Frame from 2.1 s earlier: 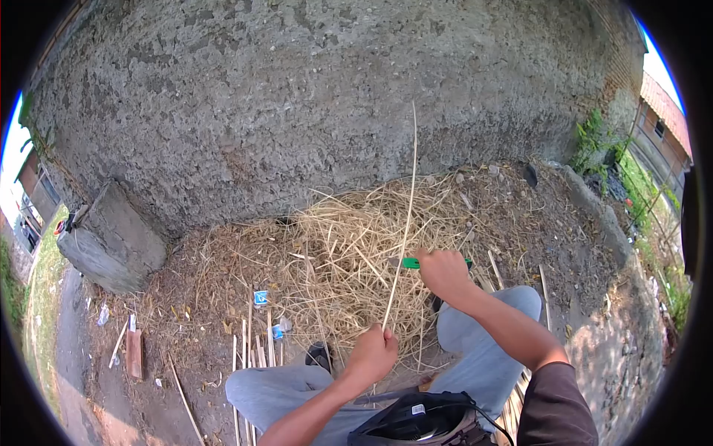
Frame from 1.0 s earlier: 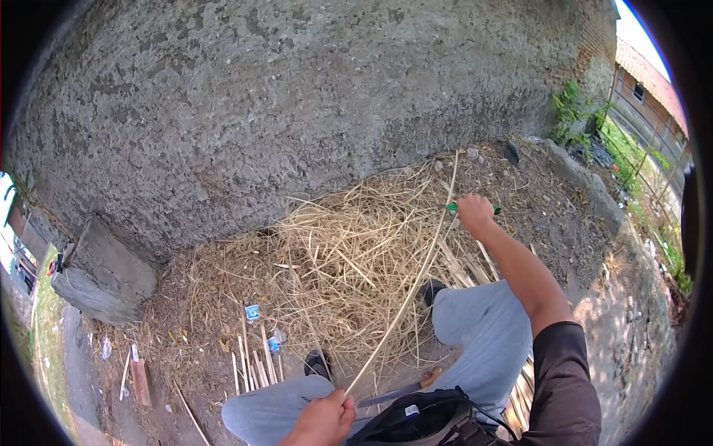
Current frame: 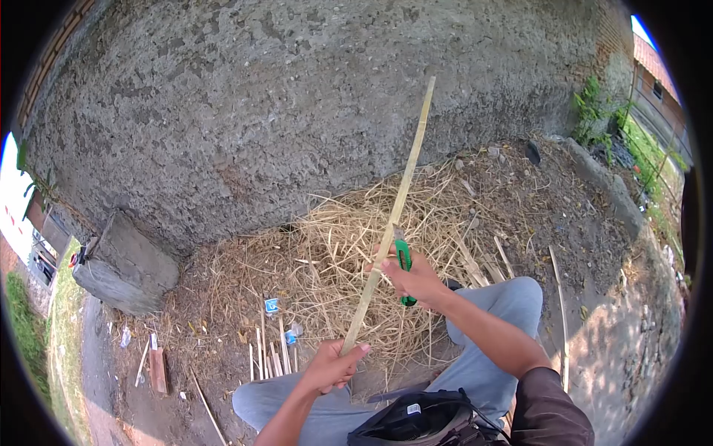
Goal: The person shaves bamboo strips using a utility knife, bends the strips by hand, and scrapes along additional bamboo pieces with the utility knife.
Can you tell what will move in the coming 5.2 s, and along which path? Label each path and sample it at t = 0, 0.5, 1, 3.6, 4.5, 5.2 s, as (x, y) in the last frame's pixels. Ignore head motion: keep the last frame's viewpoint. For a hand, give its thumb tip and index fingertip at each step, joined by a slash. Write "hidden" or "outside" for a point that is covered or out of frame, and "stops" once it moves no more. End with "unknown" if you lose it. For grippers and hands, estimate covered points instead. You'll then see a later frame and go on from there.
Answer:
long bamboo strip: (394, 221) (395, 213) (403, 227) hidden (427, 184) (428, 186)
green utility knife: (403, 258) (405, 285) (416, 277) hidden (506, 204) (520, 201)
thin bamboo shaving: hidden hidden hidden hidden (337, 337) (323, 314)
left hand: (365, 346)/(357, 361) (385, 348)/(369, 350) (398, 356)/(391, 352) unknown
right hand: (383, 261)/(376, 252) (400, 290)/(406, 278) (424, 274)/(428, 275) unknown

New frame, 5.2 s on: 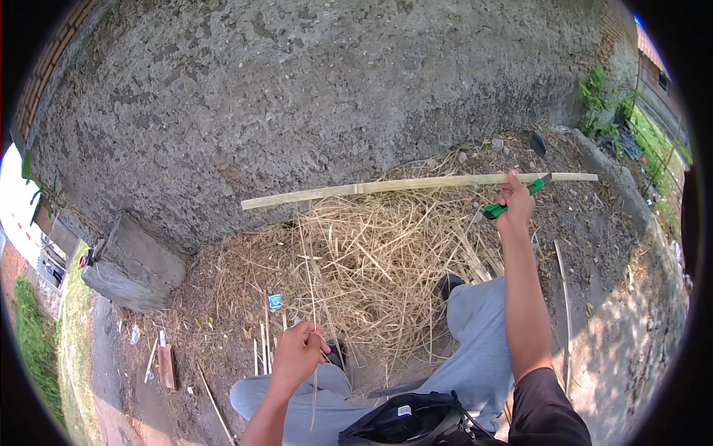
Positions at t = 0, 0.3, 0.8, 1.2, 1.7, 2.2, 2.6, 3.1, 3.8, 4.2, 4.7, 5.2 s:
long bamboo strip: (421, 183) (414, 195) (394, 239) (378, 254) (375, 256) (377, 254) (383, 249) (387, 250) (398, 247) (402, 242) (418, 241) (385, 207)
green utility knife: (517, 197) (502, 199) (471, 216) (450, 230) (448, 229) (447, 230) (447, 231) (451, 228) (454, 229) (456, 224) (476, 214) (403, 252)
left hand: (318, 332)/(320, 330) (347, 319)/(332, 303) (304, 298)/(287, 284) (306, 303)/(303, 294) (309, 303)/(302, 295) (308, 306)/(300, 298) (309, 305)/(302, 297) (311, 305)/(308, 301) (324, 310)/(317, 301) (330, 312)/(320, 302) (343, 321)/(324, 328) (361, 327)/(352, 345)
right hand: (510, 172)/(508, 171) (493, 175)/(493, 174) (455, 197)/(455, 194) (434, 214)/(434, 215) (430, 214)/(429, 213) (427, 217)/(427, 216) (426, 217)/(425, 218) (428, 214)/(428, 223) (435, 209)/(436, 217) (436, 210)/(436, 213) (461, 193)/(461, 199) (406, 256)/(410, 243)

